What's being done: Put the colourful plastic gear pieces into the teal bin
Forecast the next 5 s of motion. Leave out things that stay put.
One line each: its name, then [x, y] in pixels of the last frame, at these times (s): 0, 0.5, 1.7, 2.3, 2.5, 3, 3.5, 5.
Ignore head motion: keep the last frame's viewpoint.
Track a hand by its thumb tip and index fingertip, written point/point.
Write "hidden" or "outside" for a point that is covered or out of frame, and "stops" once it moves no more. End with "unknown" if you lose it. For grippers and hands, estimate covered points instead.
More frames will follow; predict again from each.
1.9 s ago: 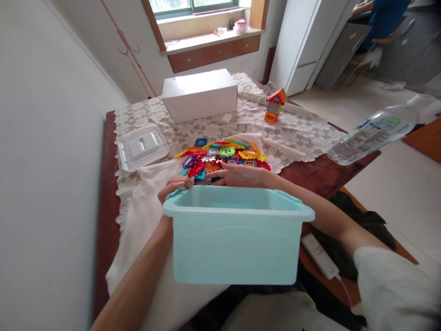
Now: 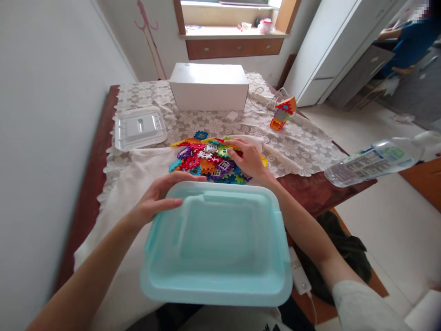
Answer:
teal plastic bin: [218, 243] [217, 221] [217, 225] [218, 224] [217, 224] [217, 225] [218, 225] [216, 229]
left hand: [180, 199]/[190, 182] [159, 189]/[171, 176] [158, 186]/[179, 181] [159, 187]/[179, 183] [158, 187]/[178, 183] [157, 187]/[177, 182] [157, 187]/[178, 183] [157, 190]/[178, 186]
right hand: [226, 151]/[220, 146] [224, 153]/[221, 151] [226, 149]/[231, 150] [225, 155]/[225, 146] [227, 156]/[224, 146] [222, 155]/[225, 153] [227, 150]/[229, 146] unknown

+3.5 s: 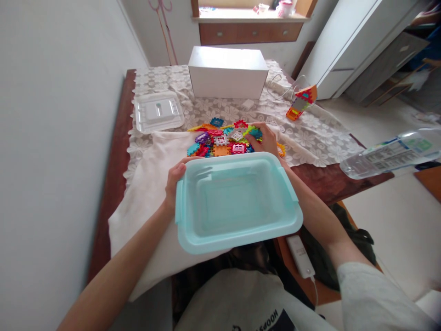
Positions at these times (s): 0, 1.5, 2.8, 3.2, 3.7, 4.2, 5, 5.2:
grey window gear piece: hidden hidden [244, 176] [230, 192] stops
green frame gear piece: hidden hidden [256, 171] [244, 188] stops
teal square gear piece: [256, 133] hidden [265, 156] [254, 139] hidden hidden [264, 126] [263, 124]

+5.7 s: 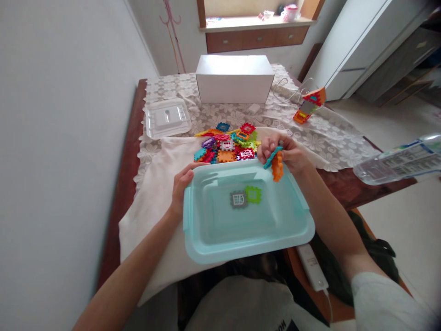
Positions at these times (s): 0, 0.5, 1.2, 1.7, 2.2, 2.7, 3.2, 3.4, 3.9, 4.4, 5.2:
teal square gear piece: [273, 156] [261, 196] stops
orange square gear piece: [277, 167] [244, 220] stops
grey window gear piece: hidden [274, 152] hidden hidden [259, 141] [266, 135] [267, 169] [261, 216] stops
yellow square gear piece: hidden hidden hidden [262, 143] [261, 137] [259, 130] [263, 178] [223, 224] stops
left hand: [195, 169]/[208, 168] [194, 168]/[208, 168] [195, 168]/[208, 168] [194, 168]/[208, 168] [194, 168]/[208, 168] [193, 168]/[208, 169] [194, 168]/[208, 168] [193, 168]/[208, 169] [187, 165]/[207, 168] [163, 156]/[162, 149] [163, 143]/[164, 138]
right hand: [279, 152]/[274, 148] [277, 153]/[267, 144] [247, 145]/[246, 138] [247, 146]/[248, 141] [251, 146]/[249, 137] [259, 132]/[263, 124] [277, 158]/[267, 154] [265, 131]/[253, 139] [242, 151]/[242, 145] [247, 149]/[244, 141] [257, 133]/[253, 133]

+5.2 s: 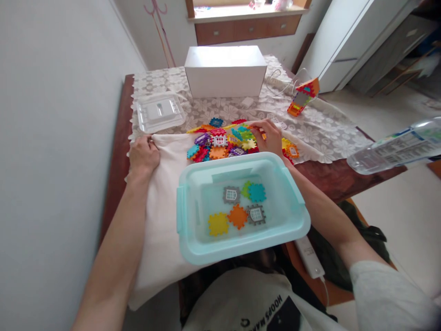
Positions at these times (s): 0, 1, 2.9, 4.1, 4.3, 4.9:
orange ring gear piece: hidden [255, 139] [260, 212] stops
green frame gear piece: [247, 135] [262, 150] [222, 220] stops
teal square gear piece: hidden hidden [262, 130] [241, 199] stops
teal square gear piece: [193, 151] [193, 151] [194, 150] [183, 133] [211, 159] [211, 198]
left hand: [154, 141]/[155, 136] [157, 140]/[159, 140] [200, 152]/[197, 144] [193, 127]/[185, 128] [219, 164]/[211, 150] [206, 153]/[206, 144]
right hand: [250, 127]/[247, 127] [264, 130]/[256, 129] [270, 115]/[263, 128] [239, 146]/[238, 137] [241, 146]/[240, 140] [241, 131]/[246, 136]

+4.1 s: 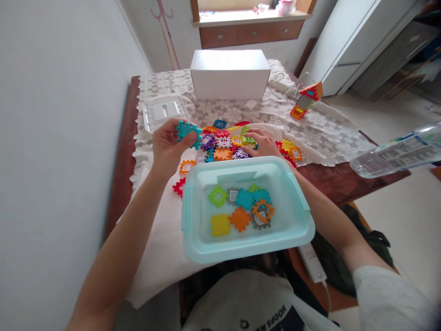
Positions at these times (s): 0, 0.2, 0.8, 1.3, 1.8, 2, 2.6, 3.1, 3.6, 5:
teal square gear piece: [189, 134] [216, 159] [214, 199] stops
green window gear piece: [248, 140] [248, 138] [247, 138] [259, 184] [260, 194] [260, 194] [260, 194] [260, 194] [260, 194] hidden
purple window gear piece: [208, 143] [208, 143] [208, 143] [209, 145] [201, 133] [219, 157] [224, 198] stops
yellow square gear piece: hidden hidden hidden hidden hidden hidden [250, 144] [259, 129] [264, 168] [261, 197]
left hand: [198, 128]/[190, 129] [224, 165]/[216, 151] [209, 155]/[210, 145] [207, 150]/[206, 148] [194, 138]/[192, 134] [210, 163]/[213, 150] [211, 145]/[210, 142] [210, 153]/[209, 147] [209, 153]/[208, 146] [212, 152]/[211, 142]
right hand: [242, 148]/[240, 139] [244, 147]/[242, 142] [245, 133]/[249, 138] [272, 138]/[255, 159] [238, 149]/[238, 147] [241, 147]/[239, 145] [244, 148]/[244, 144] [251, 132]/[253, 126] [267, 145]/[248, 158] [246, 143]/[249, 136]

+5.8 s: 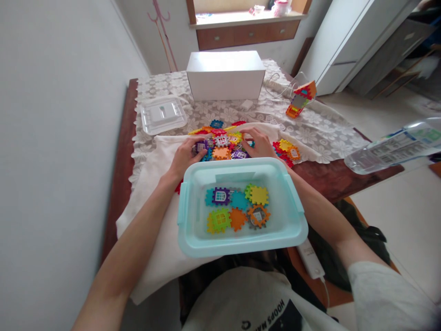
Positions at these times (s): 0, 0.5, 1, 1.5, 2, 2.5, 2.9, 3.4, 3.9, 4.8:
purple window gear piece: [201, 147] [200, 148] [199, 146] [198, 146] [199, 145] [207, 157] [226, 204] stops
orange window gear piece: [249, 142] [250, 142] [248, 140] [247, 139] [254, 136] [266, 140] [239, 223] stops
dark blue gear piece: hidden hidden hidden hidden hidden hidden [206, 158] [205, 154] [202, 146] [216, 192]
left hand: [205, 151]/[205, 141] [205, 151]/[205, 142] [205, 150]/[204, 141] [203, 148]/[204, 141] [199, 142]/[193, 140] [207, 144]/[201, 143] [213, 148]/[211, 140] [216, 157]/[214, 150] [210, 148]/[202, 140] [216, 175]/[219, 174]
right hand: [240, 139]/[237, 133] [245, 140]/[238, 138] [250, 142]/[239, 136] [250, 139]/[240, 134] [253, 134]/[247, 134] [264, 133]/[257, 133] [234, 149]/[232, 142] [239, 146]/[234, 147] [235, 151]/[236, 148] [238, 147]/[236, 145]

